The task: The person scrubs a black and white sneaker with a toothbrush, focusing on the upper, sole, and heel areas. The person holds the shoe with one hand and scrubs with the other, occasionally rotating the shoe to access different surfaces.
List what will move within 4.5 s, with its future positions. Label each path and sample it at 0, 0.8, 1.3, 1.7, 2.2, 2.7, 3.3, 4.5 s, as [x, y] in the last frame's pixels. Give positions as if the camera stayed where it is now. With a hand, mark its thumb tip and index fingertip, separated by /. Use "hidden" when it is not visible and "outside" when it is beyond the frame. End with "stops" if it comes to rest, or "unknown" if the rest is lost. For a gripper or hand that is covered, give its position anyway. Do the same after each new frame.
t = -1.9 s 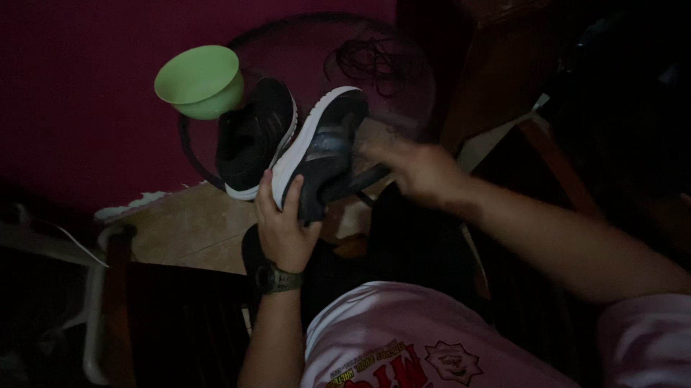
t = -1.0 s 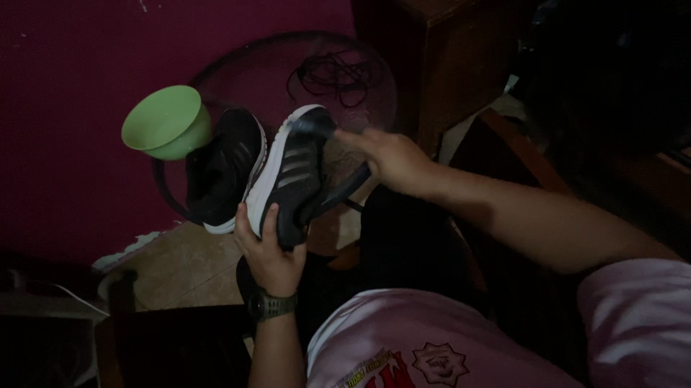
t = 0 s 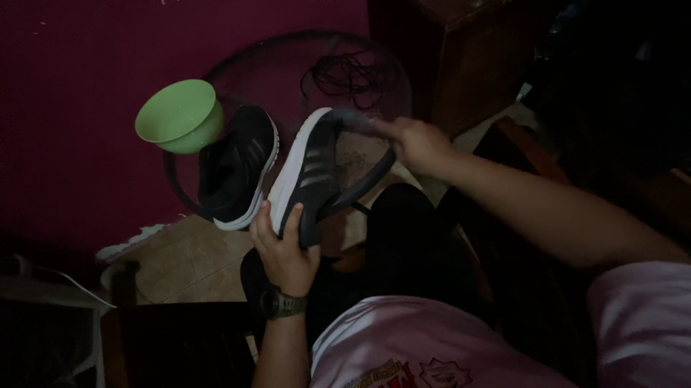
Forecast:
black and white sneaker: [309, 172] [305, 170] [303, 171] [303, 168] [302, 169] [301, 169] [293, 176] [298, 179]
blue toothbrush: [362, 123] [340, 160] [347, 159] [337, 173] [362, 137] [345, 158] [362, 117] [350, 128]
left hand: [309, 228]/[297, 203] [311, 227]/[289, 200] [310, 226]/[288, 200] [311, 224]/[286, 198] [315, 222]/[283, 201] [313, 221]/[278, 198] [313, 227]/[259, 202] [294, 219]/[250, 197]
right hand: [391, 149]/[366, 124] [381, 175]/[347, 158] [390, 174]/[357, 159] [383, 175]/[348, 167] [392, 164]/[364, 145] [395, 165]/[361, 151] [403, 140]/[373, 119] [395, 149]/[362, 130]

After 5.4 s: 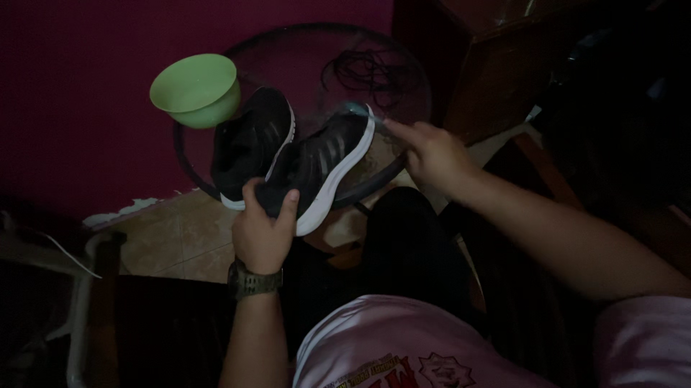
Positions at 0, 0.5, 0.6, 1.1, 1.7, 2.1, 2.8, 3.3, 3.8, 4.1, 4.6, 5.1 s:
black and white sneaker: [317, 167] [320, 166] [321, 166] [317, 166] [310, 156] [309, 158] [315, 161] [319, 167] [315, 184] [297, 176] [293, 170] [285, 164]
blue toothbrush: [375, 119] [352, 157] [348, 155] [359, 129] [325, 194] [319, 206] [353, 144] [377, 117] [393, 115] [396, 108] [370, 137] [380, 103]
left hand: [296, 193]/[262, 179] [296, 191]/[263, 175] [298, 190]/[265, 173] [290, 189]/[261, 174] [260, 180]/[265, 179] [266, 183]/[270, 183] [314, 207]/[272, 186] [299, 220]/[271, 208] [277, 226]/[252, 191] [262, 221]/[235, 188] [261, 218]/[234, 194] [252, 212]/[229, 191]
right hand: [405, 154]/[378, 125] [391, 179]/[363, 151] [393, 179]/[362, 153] [395, 164]/[362, 137] [386, 196]/[349, 183] [379, 208]/[346, 199] [399, 171]/[370, 150] [419, 143]/[391, 117] [416, 134]/[398, 119] [427, 133]/[406, 117] [421, 156]/[389, 139] [410, 134]/[389, 112]

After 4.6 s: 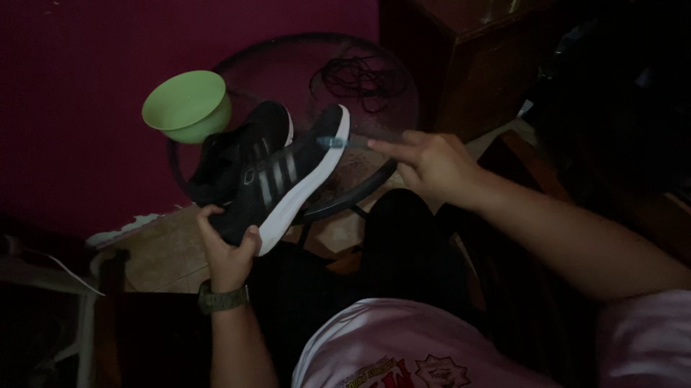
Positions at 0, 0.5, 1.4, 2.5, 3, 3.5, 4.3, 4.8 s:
black and white sneaker: [283, 180] [274, 175] [286, 171] [292, 168] [297, 177] [309, 179] [310, 174] [305, 171]
blue toothbrush: [354, 143] [361, 109] [336, 140] [340, 148] [345, 141] [321, 177] [332, 152] [326, 174]
left hand: [253, 229]/[225, 207] [244, 223]/[221, 204] [249, 212]/[234, 197] [263, 201]/[251, 191] [244, 206]/[255, 190] [245, 209]/[280, 199] [255, 206]/[286, 205] [249, 208]/[285, 200]
right hand: [404, 159]/[372, 144] [393, 138]/[371, 118] [378, 173]/[349, 149] [379, 176]/[343, 160] [384, 167]/[354, 149] [374, 196]/[335, 179] [367, 178]/[335, 156] [370, 190]/[338, 172]

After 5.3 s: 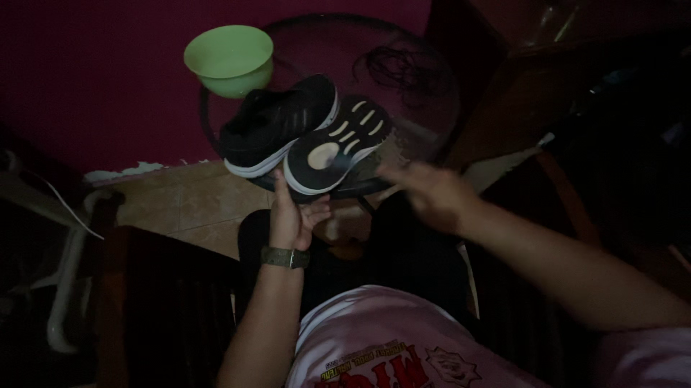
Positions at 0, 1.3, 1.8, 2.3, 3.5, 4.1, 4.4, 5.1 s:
black and white sneaker: [337, 144] [340, 154] [346, 161] [349, 165] [338, 147] [342, 144] [346, 144] [362, 146]
blue toothbrush: [366, 168] [425, 107] [398, 127] [395, 131] [393, 135] [365, 170] [398, 131] [424, 104]
left hand: [275, 170]/[314, 177] [276, 181]/[305, 173] [283, 189]/[306, 182] [286, 191]/[308, 180] [326, 198]/[306, 190] [327, 193]/[304, 174] [327, 198]/[305, 171] [324, 205]/[323, 183]
right hand: [416, 189]/[386, 168] [456, 143]/[438, 109] [434, 157]/[413, 131] [426, 161]/[408, 136] [430, 168]/[407, 142] [414, 184]/[388, 164] [427, 159]/[405, 134] [452, 142]/[432, 119]

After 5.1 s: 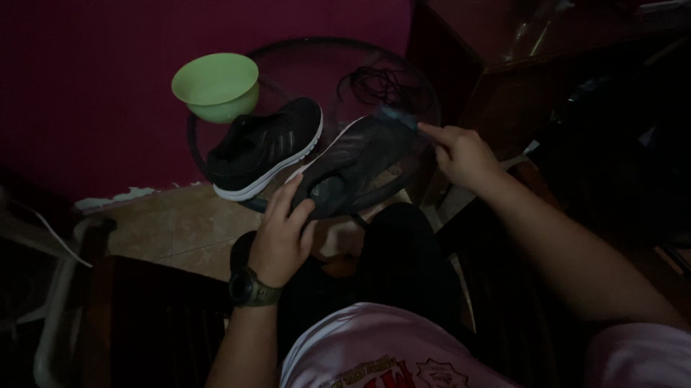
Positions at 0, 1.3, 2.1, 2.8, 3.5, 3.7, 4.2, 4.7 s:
black and white sneaker: [349, 164] [361, 160] [374, 162] [358, 174] [352, 164] [354, 154] [352, 149] [354, 157]
blue toothbrush: [408, 121] [450, 90] [490, 93] [437, 93] [413, 131] [414, 133] [406, 137] [384, 158]
left hand: [313, 223]/[311, 201] [331, 176]/[321, 182] [383, 204]/[378, 213] [376, 185]/[375, 187] [356, 185]/[349, 152] [358, 174]/[347, 140] [351, 176]/[361, 153] [352, 180]/[363, 159]
right hand: [437, 157]/[417, 135] [425, 136]/[431, 128] [444, 129]/[455, 119] [415, 133]/[422, 130] [431, 153]/[417, 132] [430, 159]/[418, 139] [430, 165]/[415, 140] [436, 186]/[403, 155]

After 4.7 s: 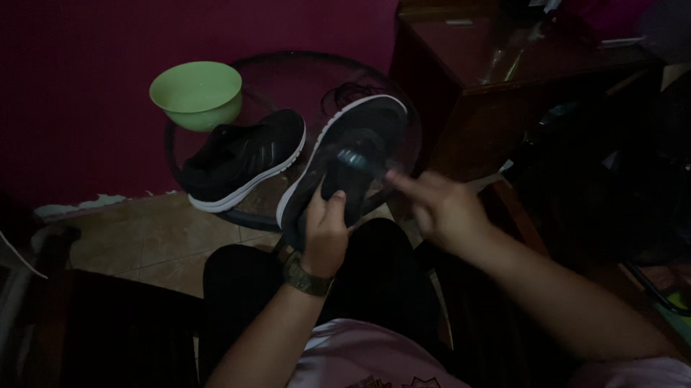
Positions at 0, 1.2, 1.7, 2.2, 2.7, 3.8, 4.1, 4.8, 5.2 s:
black and white sneaker: [342, 167] [348, 169] [353, 165] stops
blue toothbrush: [373, 169] [391, 155] [394, 149] [367, 188] [384, 173] [408, 148] [392, 172] [403, 166] [389, 166]
left hand: [340, 191]/[351, 170] [345, 189]/[349, 165] [324, 179]/[334, 171] [318, 174]/[337, 166] [325, 168]/[334, 187] [359, 181]/[359, 159] [338, 171]/[338, 157] [340, 170]/[355, 168] [332, 167]/[342, 181]
right hand: [423, 199]/[392, 167] [437, 183]/[405, 150] [437, 180]/[405, 152] [415, 208]/[383, 188] [426, 199]/[393, 175] [454, 173]/[422, 150] [436, 200]/[406, 177] [448, 185]/[416, 168] [434, 190]/[400, 170]

